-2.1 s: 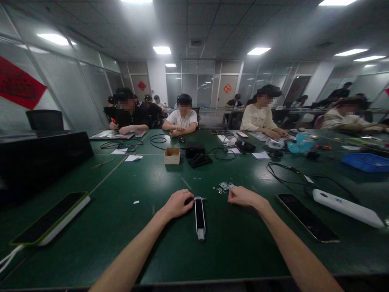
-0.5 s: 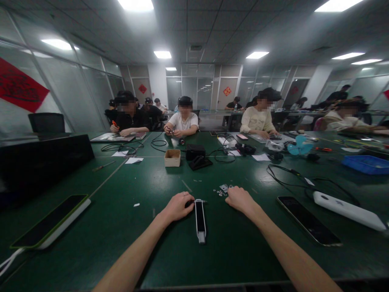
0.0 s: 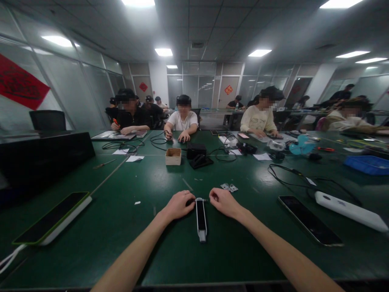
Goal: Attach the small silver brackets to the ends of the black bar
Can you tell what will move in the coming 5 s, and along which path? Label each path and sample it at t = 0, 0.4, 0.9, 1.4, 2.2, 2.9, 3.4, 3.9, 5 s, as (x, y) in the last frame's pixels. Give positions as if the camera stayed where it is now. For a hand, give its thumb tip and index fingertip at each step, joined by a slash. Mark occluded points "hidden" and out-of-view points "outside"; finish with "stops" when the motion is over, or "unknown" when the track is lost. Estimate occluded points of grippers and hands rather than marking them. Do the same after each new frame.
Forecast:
right hand: (211, 198)/(211, 200) (209, 199)/(208, 200) (210, 200)/(209, 200) (209, 202)/(208, 202) (208, 203)/(206, 199) (207, 204)/(205, 199) (206, 203)/(205, 200) (206, 203)/(204, 200) (229, 190)/(228, 191)

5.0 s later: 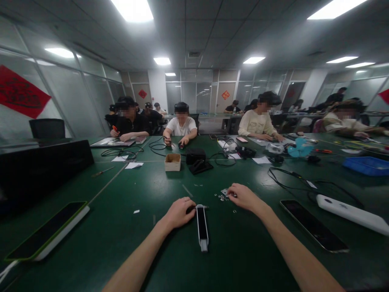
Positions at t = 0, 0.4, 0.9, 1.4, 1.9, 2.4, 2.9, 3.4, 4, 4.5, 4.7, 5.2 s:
right hand: (230, 196)/(229, 198) (227, 200)/(229, 203) (228, 203)/(230, 206) (229, 203)/(231, 208) (228, 205)/(231, 209) (218, 206)/(218, 206) (213, 209)/(213, 209) (211, 209)/(208, 207) (208, 211)/(207, 209) (207, 211)/(205, 207) stops

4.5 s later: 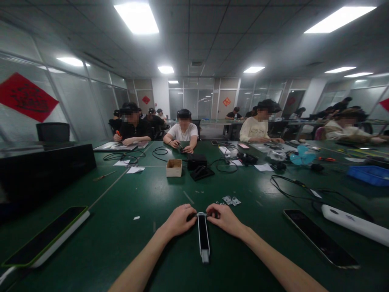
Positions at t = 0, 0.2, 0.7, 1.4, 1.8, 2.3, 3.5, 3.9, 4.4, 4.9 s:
small silver nut: hidden hidden hidden (237, 219) (237, 221) (228, 219) (202, 212) hidden hidden hidden
right hand: (208, 218)/(206, 214) (208, 218)/(206, 214) (208, 219)/(205, 214) (240, 219)/(238, 218) (240, 222)/(238, 220) (231, 220)/(231, 219) (205, 213)/(204, 215) (204, 214)/(204, 214) (204, 213)/(205, 214) (211, 217)/(209, 216)

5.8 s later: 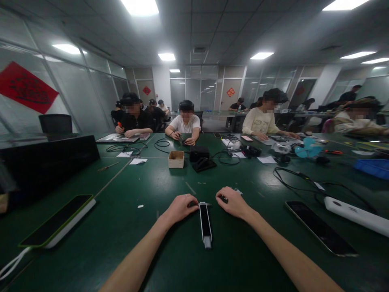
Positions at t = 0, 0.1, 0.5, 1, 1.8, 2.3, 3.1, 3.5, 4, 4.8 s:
left hand: (199, 208)/(198, 206) (199, 208)/(198, 206) (199, 207)/(198, 206) (198, 207)/(198, 205) (198, 207)/(199, 205) (198, 207)/(198, 205) (198, 208)/(198, 204) (200, 205)/(200, 200) (202, 204)/(203, 201) outside
right hand: (218, 198)/(217, 200) (223, 194)/(222, 195) (233, 192)/(231, 193) (228, 196)/(229, 198) (225, 196)/(224, 197) (225, 196)/(224, 198) (225, 193)/(226, 195) (219, 191)/(216, 193) (216, 195)/(215, 198) (214, 199)/(213, 201)

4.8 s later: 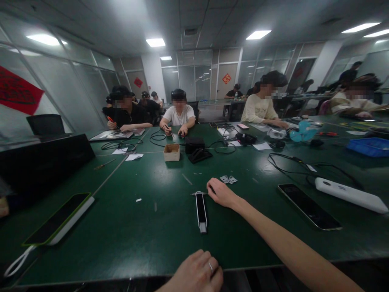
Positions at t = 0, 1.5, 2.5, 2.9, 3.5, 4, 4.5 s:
left hand: (222, 278)/(219, 276) (190, 197)/(194, 192) (193, 197)/(195, 191) (191, 198)/(195, 191) (191, 196)/(196, 191) (195, 197)/(197, 194) (194, 196)/(197, 194)
right hand: (209, 188)/(208, 190) (210, 193)/(209, 197) (209, 194)/(207, 197) (211, 191)/(206, 191) (206, 191)/(202, 190) (200, 195)/(198, 195) (199, 194)/(198, 194)

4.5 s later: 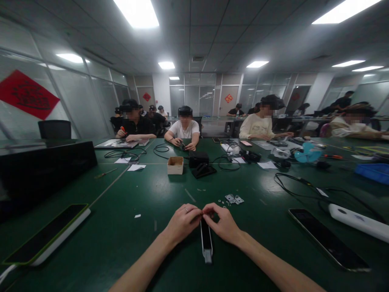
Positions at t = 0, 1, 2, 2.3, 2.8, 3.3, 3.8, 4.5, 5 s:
right hand: (205, 214)/(204, 213) (212, 214)/(210, 216) (212, 215)/(210, 215) (212, 215)/(210, 215) (212, 215)/(211, 215) (212, 215)/(211, 216) (213, 214)/(211, 215) (235, 202)/(233, 203) (232, 206)/(232, 210)

